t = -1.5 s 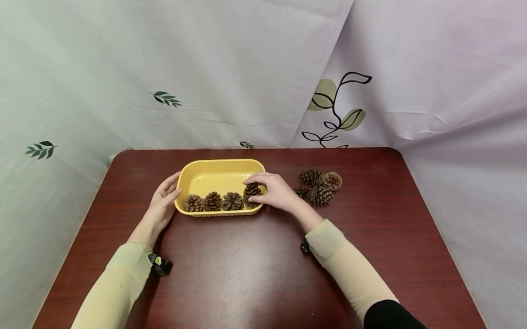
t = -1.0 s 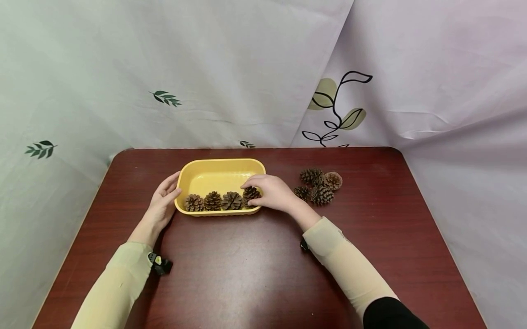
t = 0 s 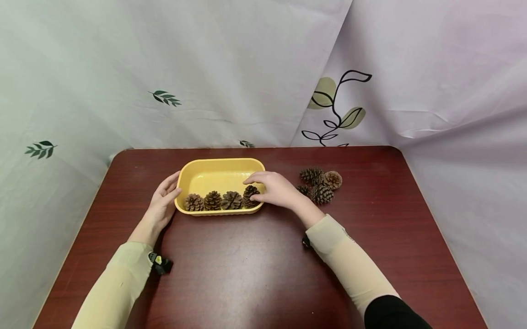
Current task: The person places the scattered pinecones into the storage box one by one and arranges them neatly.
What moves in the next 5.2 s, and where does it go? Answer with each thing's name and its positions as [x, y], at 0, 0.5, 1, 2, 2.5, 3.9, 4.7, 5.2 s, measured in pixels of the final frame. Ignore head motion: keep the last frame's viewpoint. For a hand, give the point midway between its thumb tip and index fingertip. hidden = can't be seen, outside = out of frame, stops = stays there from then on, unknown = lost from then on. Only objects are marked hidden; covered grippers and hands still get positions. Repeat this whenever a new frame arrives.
brown pinecone: [332, 180] [332, 180] [332, 180] [332, 180] [331, 179] [329, 170] [305, 160] [279, 162]
right hand: [242, 192] [260, 181] [284, 175] [328, 176] [334, 178] [331, 169] [306, 158] [278, 159]

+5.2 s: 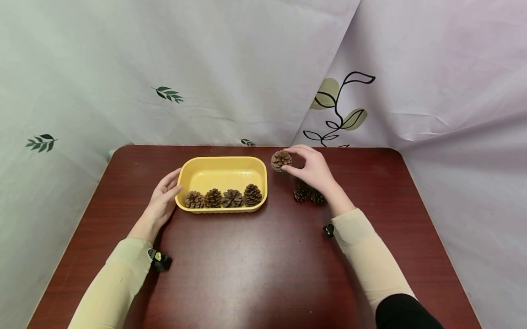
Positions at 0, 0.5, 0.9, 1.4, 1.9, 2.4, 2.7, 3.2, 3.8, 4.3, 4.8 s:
brown pinecone: [281, 161] [252, 166] [233, 171] [211, 175] [202, 176] [202, 178] [201, 181] [198, 183] stops
right hand: [280, 159] [248, 164] [228, 168] [205, 172] [194, 173] [193, 175] [192, 178] [189, 181] [191, 176] [198, 168] [217, 164]

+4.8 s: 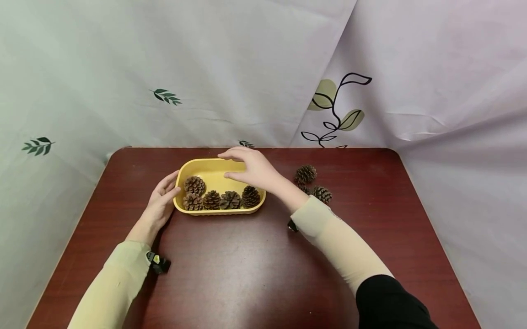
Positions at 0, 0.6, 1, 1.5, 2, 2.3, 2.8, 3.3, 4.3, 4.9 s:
right hand: [216, 165] [264, 167] [291, 173] [309, 181] [318, 189] [320, 192] [322, 193] [322, 195] [322, 191] [315, 186]

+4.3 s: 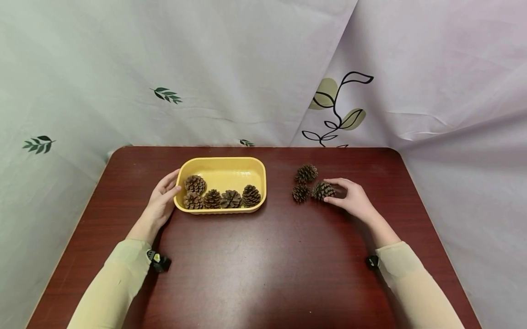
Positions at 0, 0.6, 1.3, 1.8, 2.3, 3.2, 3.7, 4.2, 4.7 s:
brown pinecone: [324, 192] [317, 186] [294, 179] [273, 176] [253, 175] [221, 175] [217, 175] stops
right hand: [323, 190] [316, 186] [292, 178] [269, 175] [250, 172] [215, 174] [209, 175] [209, 178] [206, 179]

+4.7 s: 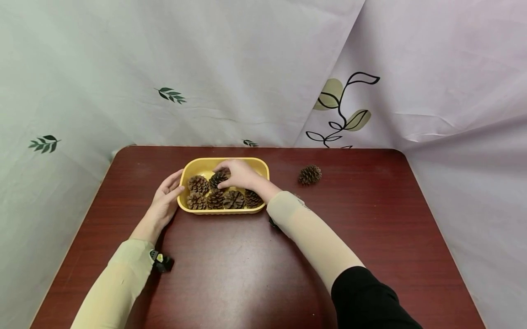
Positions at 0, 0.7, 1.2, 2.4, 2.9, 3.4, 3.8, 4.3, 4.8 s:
brown pinecone: [292, 203] [292, 203] [292, 203] [292, 203] [292, 203] [293, 201] [293, 201] [293, 191] [282, 177]
right hand: [209, 179] [215, 175] [236, 170] [285, 188] [287, 199] [287, 202] [287, 201] [287, 189] [277, 175]

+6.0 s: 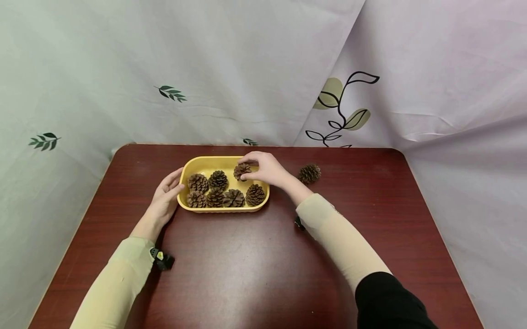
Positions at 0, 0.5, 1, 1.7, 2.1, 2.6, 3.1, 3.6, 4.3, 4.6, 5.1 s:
brown pinecone: [242, 172] [236, 176] [236, 179] [238, 179] [238, 179] stops
right hand: [234, 170] [226, 176] [227, 178] [227, 181] [227, 182] [227, 179] [233, 174] [252, 169] [287, 170] [297, 171] [303, 172]

